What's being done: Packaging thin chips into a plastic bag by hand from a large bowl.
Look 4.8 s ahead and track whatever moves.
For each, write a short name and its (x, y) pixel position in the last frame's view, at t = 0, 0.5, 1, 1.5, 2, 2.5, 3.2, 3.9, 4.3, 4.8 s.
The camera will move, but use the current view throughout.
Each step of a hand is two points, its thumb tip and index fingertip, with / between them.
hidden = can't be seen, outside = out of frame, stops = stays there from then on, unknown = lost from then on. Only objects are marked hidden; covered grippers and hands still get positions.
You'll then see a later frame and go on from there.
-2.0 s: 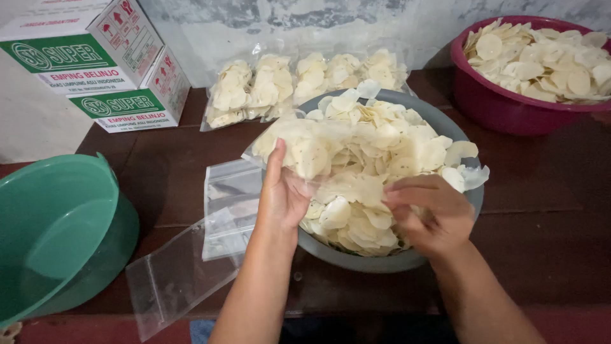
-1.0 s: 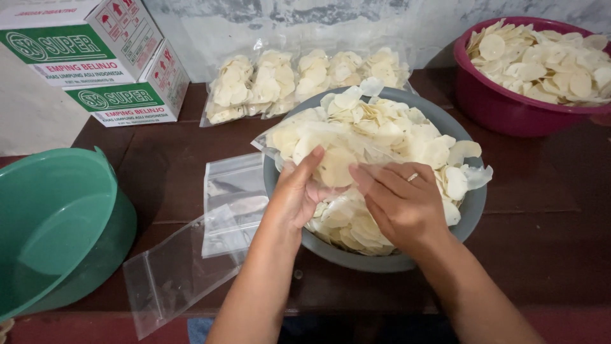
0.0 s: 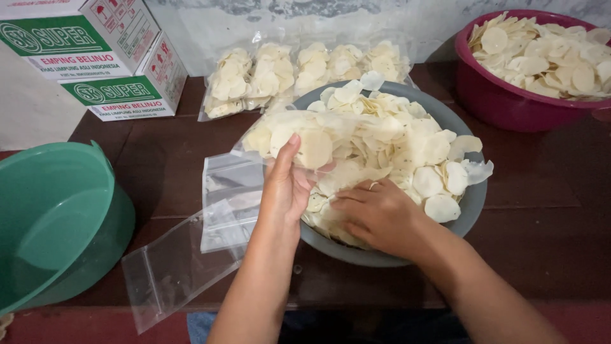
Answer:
clear plastic zip bag of chips: (315, 145) (323, 144) (324, 142) (334, 153) (332, 155) (332, 153) (323, 143) (330, 146) (333, 149) (333, 152)
round speckled chip: (313, 149) (313, 150) (318, 152) (333, 158) (333, 161) (338, 160) (336, 159) (343, 162) (347, 160) (342, 155)
small pale chip: hidden (338, 218) (363, 169) (368, 152) (360, 153) hidden hidden hidden hidden hidden
left hand: (295, 139)/(305, 137) (287, 136)/(308, 135) (301, 140)/(315, 137) (314, 148)/(325, 151) (316, 144)/(327, 143) (315, 150)/(326, 150) (309, 138)/(321, 147) (321, 147)/(321, 140) (316, 148)/(322, 143) (313, 143)/(325, 142)
right hand: (342, 219)/(340, 208) (348, 214)/(348, 213) (388, 175)/(377, 169) (389, 160)/(372, 160) (372, 180)/(367, 161) (379, 178)/(371, 157) (388, 171)/(400, 169) (384, 195)/(369, 139) (383, 183)/(375, 152) (377, 186)/(369, 162)

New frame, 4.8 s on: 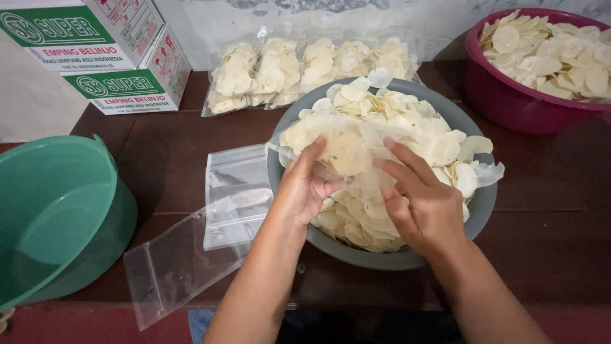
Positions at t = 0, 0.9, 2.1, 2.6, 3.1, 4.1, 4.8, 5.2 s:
clear plastic zip bag of chips: (339, 150) (349, 156) (375, 122) (356, 120) (343, 129) (331, 133) (339, 140) (336, 141)
thin pale oval chip: hidden hidden hidden hidden hidden (411, 159) (384, 166) (379, 161)
left hand: (319, 141)/(330, 140) (304, 131)/(340, 147) (327, 138)/(294, 129) (344, 139)/(376, 166) (301, 129)/(331, 145) (299, 135)/(319, 144) (317, 138)/(331, 151) (316, 138)/(327, 153)
right hand: (384, 185)/(377, 161) (387, 202)/(381, 175) (451, 149)/(448, 148) (442, 133)/(433, 137) (411, 145)/(404, 118) (426, 155)/(435, 148) (398, 174)/(404, 157) (395, 182)/(403, 149)

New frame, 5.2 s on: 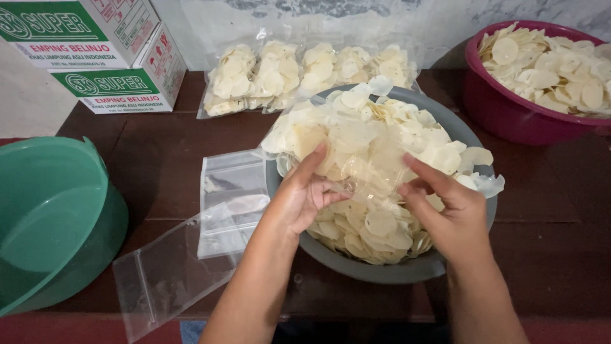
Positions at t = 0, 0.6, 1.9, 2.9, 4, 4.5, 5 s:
clear plastic zip bag of chips: (342, 148) (348, 153) (353, 155) (348, 151) (350, 157) (347, 157) (342, 152)
left hand: (321, 145)/(332, 160) (333, 152)/(344, 158) (332, 149)/(346, 158) (327, 152)/(335, 167) (357, 170)/(346, 154) (336, 151)/(336, 158) (331, 152)/(335, 158)
right hand: (400, 191)/(409, 159) (402, 176)/(403, 168) (399, 184)/(416, 166) (413, 183)/(422, 172) (394, 189)/(395, 178) (391, 189)/(387, 178) (386, 196)/(382, 199)

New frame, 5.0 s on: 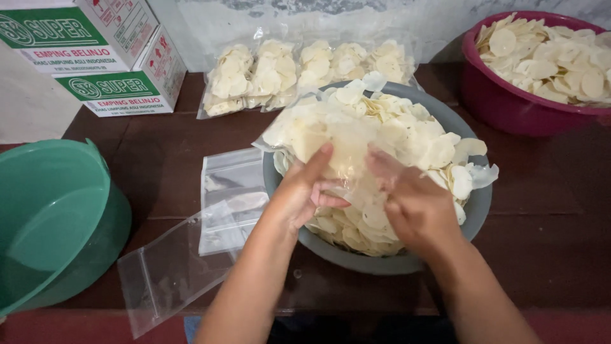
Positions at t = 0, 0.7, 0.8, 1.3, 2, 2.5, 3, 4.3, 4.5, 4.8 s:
clear plastic zip bag of chips: (334, 148) (340, 144) (340, 144) (335, 141) (336, 139) (351, 144) (369, 141) (368, 153) stops
thin pale chip: hidden hidden hidden (366, 178) (399, 161) (391, 158) hidden hidden hidden hidden
left hand: (324, 148)/(329, 155) (289, 126)/(332, 139) (286, 127)/(331, 138) (289, 127)/(318, 132) (314, 142)/(317, 138) (327, 148)/(335, 158) (305, 129)/(324, 142) (286, 138)/(304, 132) (282, 139)/(305, 132) (288, 139)/(306, 129)
right hand: (374, 189)/(372, 194) (344, 225)/(336, 207) (341, 230)/(345, 210) (374, 188)/(376, 179) (414, 164)/(421, 158) (406, 165)/(424, 162) (437, 150)/(424, 153) (467, 151)/(451, 152) stops

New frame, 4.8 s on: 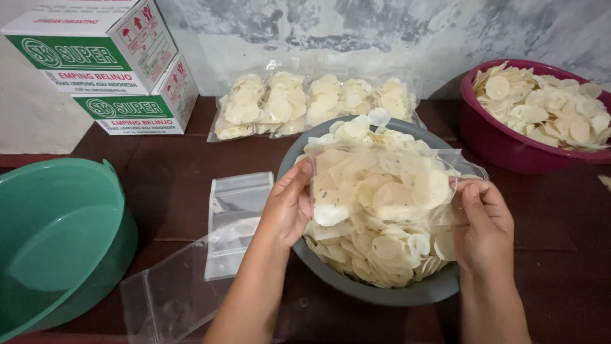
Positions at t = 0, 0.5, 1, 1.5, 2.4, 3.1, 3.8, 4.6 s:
clear plastic zip bag of chips: (382, 186) (383, 196) (389, 199) (387, 192) (386, 188) (392, 192) (383, 188) (390, 198)
left hand: (306, 168)/(323, 159) (317, 182)/(313, 180) (320, 186)/(321, 179) (317, 192)/(321, 168) (317, 194)/(326, 167) (332, 185)/(332, 173) (315, 176)/(319, 178) (311, 172)/(316, 178)
right hand: (473, 189)/(459, 187) (472, 192)/(460, 191) (478, 190)/(467, 190) (474, 190)/(459, 191) (471, 188)/(457, 190) (477, 187)/(462, 188) (460, 198)/(442, 200) (475, 258)/(442, 197)

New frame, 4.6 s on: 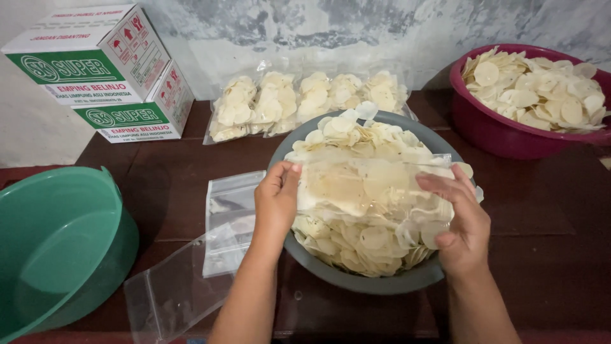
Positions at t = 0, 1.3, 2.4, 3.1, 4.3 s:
clear plastic zip bag of chips: (370, 189) (360, 136) (371, 123) (421, 143) (429, 160)
left hand: (295, 169)/(301, 174) (334, 175)/(349, 183) (322, 166)/(331, 182) (348, 174)/(354, 188) (345, 182)/(349, 194)
right hand: (448, 244)/(420, 186) (390, 193)/(385, 193) (396, 196)/(389, 197) (409, 218)/(407, 213) (413, 233)/(410, 227)

